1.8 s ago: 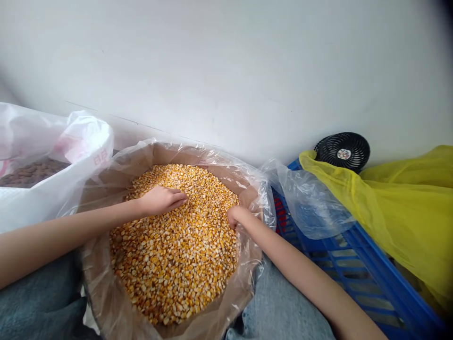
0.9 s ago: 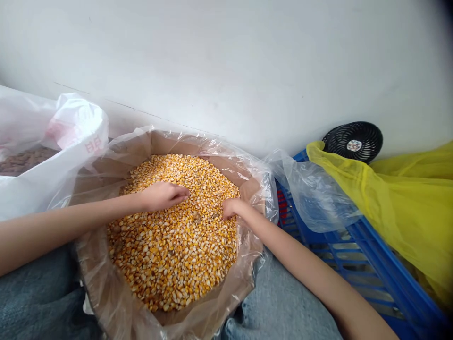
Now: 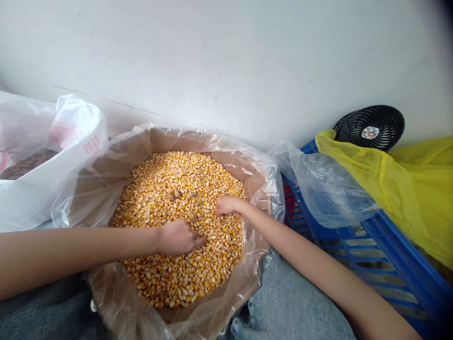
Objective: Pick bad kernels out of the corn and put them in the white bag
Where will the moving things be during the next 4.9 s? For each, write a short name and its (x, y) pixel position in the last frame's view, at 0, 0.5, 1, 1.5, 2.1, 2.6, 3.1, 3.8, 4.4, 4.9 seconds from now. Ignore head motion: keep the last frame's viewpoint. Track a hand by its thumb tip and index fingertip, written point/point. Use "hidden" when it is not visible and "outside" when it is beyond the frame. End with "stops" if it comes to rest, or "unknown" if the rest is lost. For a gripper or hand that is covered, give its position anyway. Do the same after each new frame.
left hand: (192, 243)/(203, 241) (192, 245)/(194, 245) (191, 245)/(193, 246) (192, 245)/(192, 246) (191, 246)/(192, 246) (192, 247)/(192, 246) (192, 246)/(193, 245) (194, 222)/(194, 219) (191, 211)/(185, 206) (180, 171)/(179, 180)
right hand: (215, 217)/(219, 217) (227, 213)/(229, 213) (227, 206)/(228, 207) (205, 199)/(201, 199) (204, 198)/(200, 201) (209, 209)/(214, 208) unknown

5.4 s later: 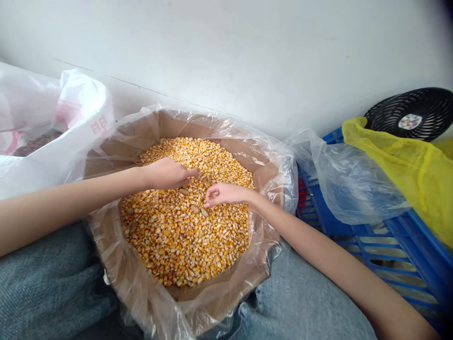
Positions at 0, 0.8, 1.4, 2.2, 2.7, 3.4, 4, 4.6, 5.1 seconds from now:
handful of brown bad kernels: hidden hidden (173, 169) hidden hidden (179, 180) (175, 166) (178, 169) hidden
left hand: (191, 182)/(193, 177) (187, 183)/(186, 184) (189, 150)/(177, 162) (179, 187)/(183, 186) (177, 189)/(179, 186) (194, 173)/(185, 179) (185, 156)/(182, 161) (188, 161)/(191, 166) (189, 193)/(189, 188)
right hand: (207, 207)/(209, 205) (204, 194)/(207, 198) (213, 169)/(214, 177) (204, 181)/(201, 176) (204, 186)/(201, 181) (207, 177)/(208, 180) (207, 176)/(203, 179) (199, 205)/(212, 205) (195, 217)/(205, 210)

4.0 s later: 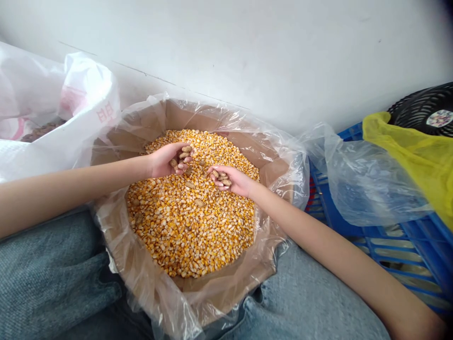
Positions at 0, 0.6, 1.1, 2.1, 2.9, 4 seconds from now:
left hand: (192, 148)/(189, 153) (196, 153)/(199, 158) (196, 187)/(195, 182) (199, 176)/(195, 180) (192, 143)/(199, 159) (193, 175)/(193, 170)
right hand: (214, 170)/(210, 173) (206, 199)/(218, 200) (201, 211)/(211, 204) (214, 172)/(210, 175) (207, 175)/(208, 183) (210, 175)/(207, 160)

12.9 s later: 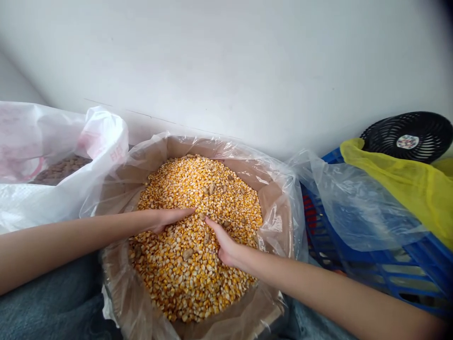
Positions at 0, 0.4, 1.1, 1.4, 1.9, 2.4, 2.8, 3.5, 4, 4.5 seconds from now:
handful of yellow corn kernels: (191, 238) (201, 216) hidden hidden hidden hidden hidden hidden hidden hidden
left hand: (197, 208)/(196, 227) (201, 190)/(209, 204) (190, 187)/(189, 186) (202, 183)/(204, 173) (196, 182)/(199, 180) (200, 222)/(201, 216) (195, 217)/(198, 214) (198, 184)/(191, 196) (191, 228)/(189, 217) (185, 225)/(184, 219)
right hand: (207, 218)/(197, 227) (209, 195)/(197, 202) (228, 189)/(225, 187) (217, 194)/(214, 192) (211, 196)/(213, 194) (225, 196)/(223, 201) (224, 214)/(227, 211) (229, 188)/(231, 196) (230, 219)/(231, 218) (237, 224)/(235, 221)

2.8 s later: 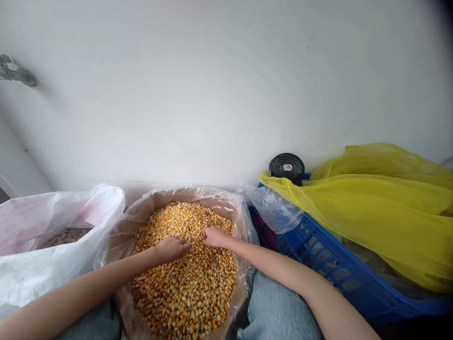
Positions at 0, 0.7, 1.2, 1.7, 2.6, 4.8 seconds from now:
left hand: (183, 252)/(185, 249) (179, 220)/(176, 231) (180, 260)/(178, 253) (175, 261)/(174, 257) (171, 229)/(172, 233) (172, 233)/(165, 242)
right hand: (205, 243)/(206, 240) (201, 219)/(203, 225) (211, 247)/(212, 246) (219, 251)/(217, 250) (204, 219)/(202, 225) (198, 245)/(209, 245)

